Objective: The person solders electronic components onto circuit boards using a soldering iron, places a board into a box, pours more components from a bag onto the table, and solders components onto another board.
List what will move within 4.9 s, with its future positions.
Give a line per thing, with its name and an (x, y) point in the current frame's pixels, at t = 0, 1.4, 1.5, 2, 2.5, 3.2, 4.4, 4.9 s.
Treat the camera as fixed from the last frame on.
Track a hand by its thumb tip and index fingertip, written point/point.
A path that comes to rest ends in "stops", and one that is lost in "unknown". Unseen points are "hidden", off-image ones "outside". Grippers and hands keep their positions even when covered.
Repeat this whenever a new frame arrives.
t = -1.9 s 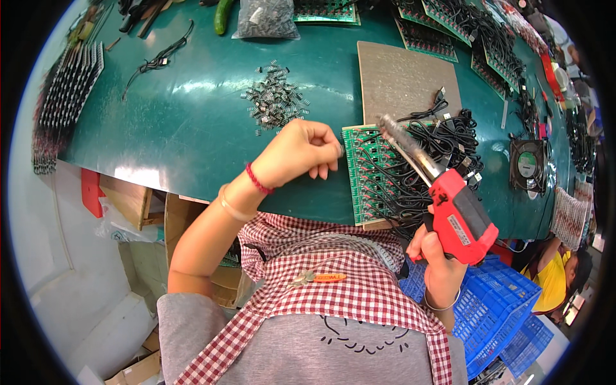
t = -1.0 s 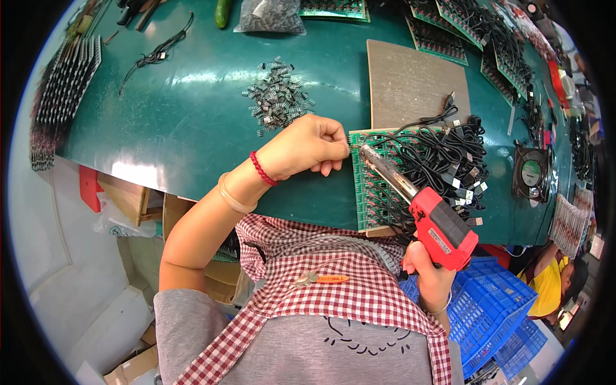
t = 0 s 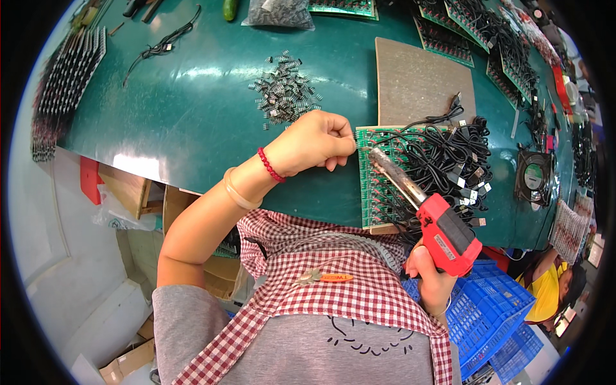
red soldering gun: (437, 214) (463, 217) (443, 208) (429, 195) (393, 201) (425, 204) (432, 219) (435, 223)
small electronic component: hidden hidden hidden hidden hidden (388, 235) (358, 155) (358, 156)
left hand: (353, 147)/(348, 154) (307, 98)/(305, 98) (308, 118)/(310, 124) (395, 221)/(396, 219) (377, 237)/(379, 225) (375, 237)/(378, 236) (354, 158)/(346, 165) (355, 158)/(345, 165)
right hand: (418, 249)/(420, 243) (430, 253)/(436, 233) (417, 248)/(421, 230) (407, 238)/(432, 207) (380, 249)/(413, 207) (396, 244)/(411, 219) (416, 256)/(418, 238) (417, 258)/(419, 241)

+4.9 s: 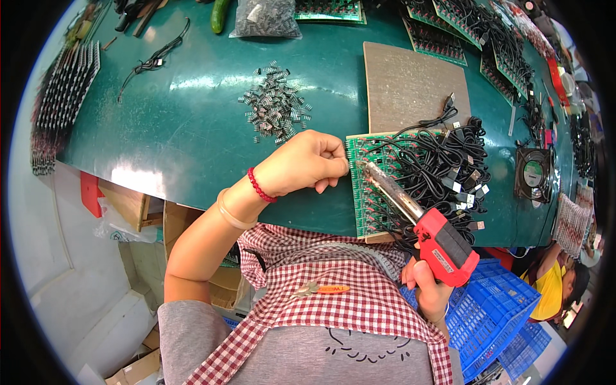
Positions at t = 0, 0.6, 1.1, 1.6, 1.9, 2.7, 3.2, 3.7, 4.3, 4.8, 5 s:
red soldering gun: (432, 229) (429, 234) (447, 234) (463, 226) (450, 218) (437, 220) (451, 219) (429, 239) (423, 238) stops
small electronic component: hidden hidden hidden hidden (385, 254) (386, 265) (370, 229) (351, 173) stops
left hand: (348, 167)/(338, 175) (348, 167)/(336, 175) (312, 125)/(305, 115) (364, 220)/(370, 218) (373, 251)/(377, 249) (385, 266)/(381, 263) (363, 226)/(360, 226) (347, 174)/(342, 180) stops
right hand: (415, 265)/(416, 247) (411, 268)/(411, 260) (425, 267)/(426, 245) (414, 265)/(429, 231) (395, 270)/(418, 229) (388, 266)/(401, 249) (404, 262)/(411, 240) (409, 274)/(414, 251) (407, 270)/(406, 263) (406, 270)/(408, 257) (406, 272)/(405, 273)

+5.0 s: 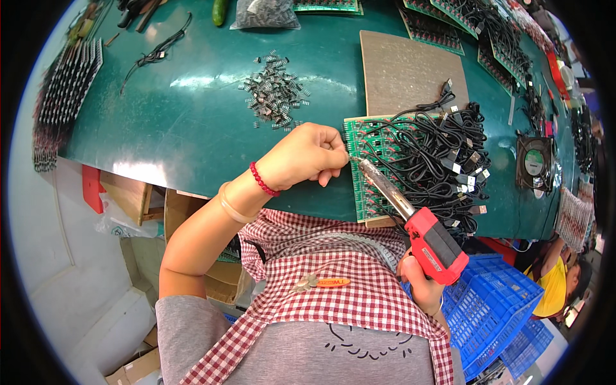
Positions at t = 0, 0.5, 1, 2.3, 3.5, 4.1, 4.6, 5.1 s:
red soldering gun: (424, 227) (429, 230) (428, 227) (434, 226) (444, 225) (465, 226) (449, 212) (446, 212)
small electronic component: hidden hidden hidden hidden hidden (304, 119) (396, 248) (395, 246)
left hand: (346, 159)/(340, 162) (346, 159)/(340, 162) (348, 158)/(340, 164) (346, 159)/(340, 164) (297, 118)/(292, 111) (299, 129)/(303, 124) (391, 252)/(392, 244) (388, 249)/(389, 241)
right hand: (408, 260)/(407, 261) (410, 263)/(413, 250) (409, 262)/(415, 241) (411, 261)/(417, 243) (419, 257)/(424, 234) (434, 258)/(438, 233) (399, 254)/(414, 226) (398, 250)/(410, 231)

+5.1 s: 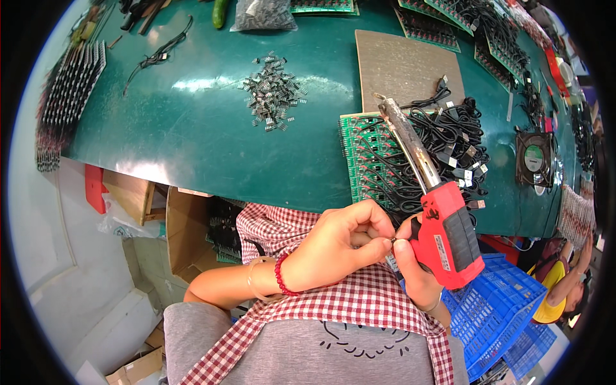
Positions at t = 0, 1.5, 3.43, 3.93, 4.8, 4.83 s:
red soldering gun: (444, 206) (423, 228) (425, 234) (424, 227) (465, 227) (466, 225)
small electronic component: (393, 241) (348, 162) (349, 163) (348, 162) hidden hidden
left hand: (386, 243)/(386, 235) (342, 166)/(339, 168) (343, 165)/(339, 167) (342, 166)/(338, 170) (281, 117)/(277, 119) (281, 118)/(278, 121)
right hand: (396, 245)/(408, 225) (404, 262)/(408, 248) (406, 265)/(404, 261) (408, 261)/(413, 240) (436, 261)/(438, 232) (437, 261)/(438, 230)

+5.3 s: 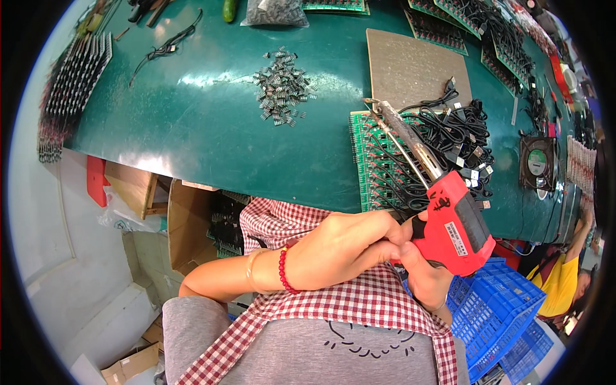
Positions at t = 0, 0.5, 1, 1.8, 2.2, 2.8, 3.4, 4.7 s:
red soldering gun: (449, 195) (445, 197) (447, 232) (430, 239) (430, 237) (437, 243) (445, 244) (392, 201)
small electronic component: (346, 172) (395, 242) (356, 172) (358, 170) (359, 168) (358, 169) hidden hidden
left hand: (398, 255)/(396, 240) (387, 244)/(387, 238) (352, 169)/(348, 177) (353, 172)/(348, 175) (354, 172)/(347, 177) (354, 171)/(348, 177) (316, 145)/(309, 140) (361, 241)/(360, 238)
right hand: (400, 250)/(418, 213) (400, 245)/(417, 213) (429, 268)/(429, 239) (409, 268)/(410, 256) (411, 267)/(415, 252) (411, 274)/(410, 270) (424, 273)/(427, 252) (379, 247)/(398, 218)

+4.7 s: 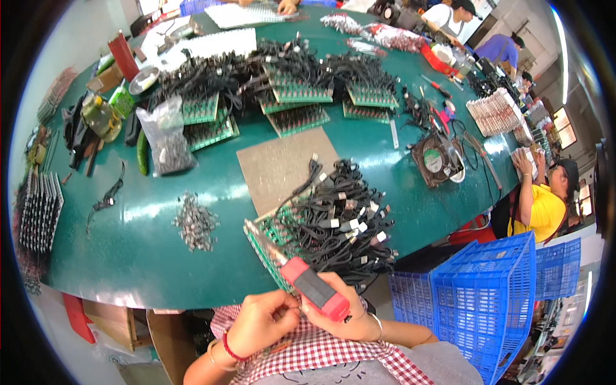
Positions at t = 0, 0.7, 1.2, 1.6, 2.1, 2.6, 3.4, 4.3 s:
red soldering gun: (299, 275) (362, 288) (367, 291) (364, 290) (368, 294) (363, 292) (376, 279) (334, 260)
small electronic component: (299, 308) (276, 268) (277, 267) (277, 267) (278, 268) (278, 267) hidden hidden
left hand: (292, 312)/(292, 309) (272, 271)/(272, 277) (272, 273)/(271, 275) (273, 273)/(271, 275) (272, 272)/(271, 276) (274, 271)/(272, 275) (210, 239)/(205, 240) (306, 313)/(307, 303)
right hand: (306, 311)/(309, 285) (359, 318)/(357, 317) (358, 324)/(358, 321) (358, 321)/(359, 319) (359, 325)/(361, 324) (358, 322)/(356, 320) (370, 311)/(364, 289) (319, 314)/(319, 281)

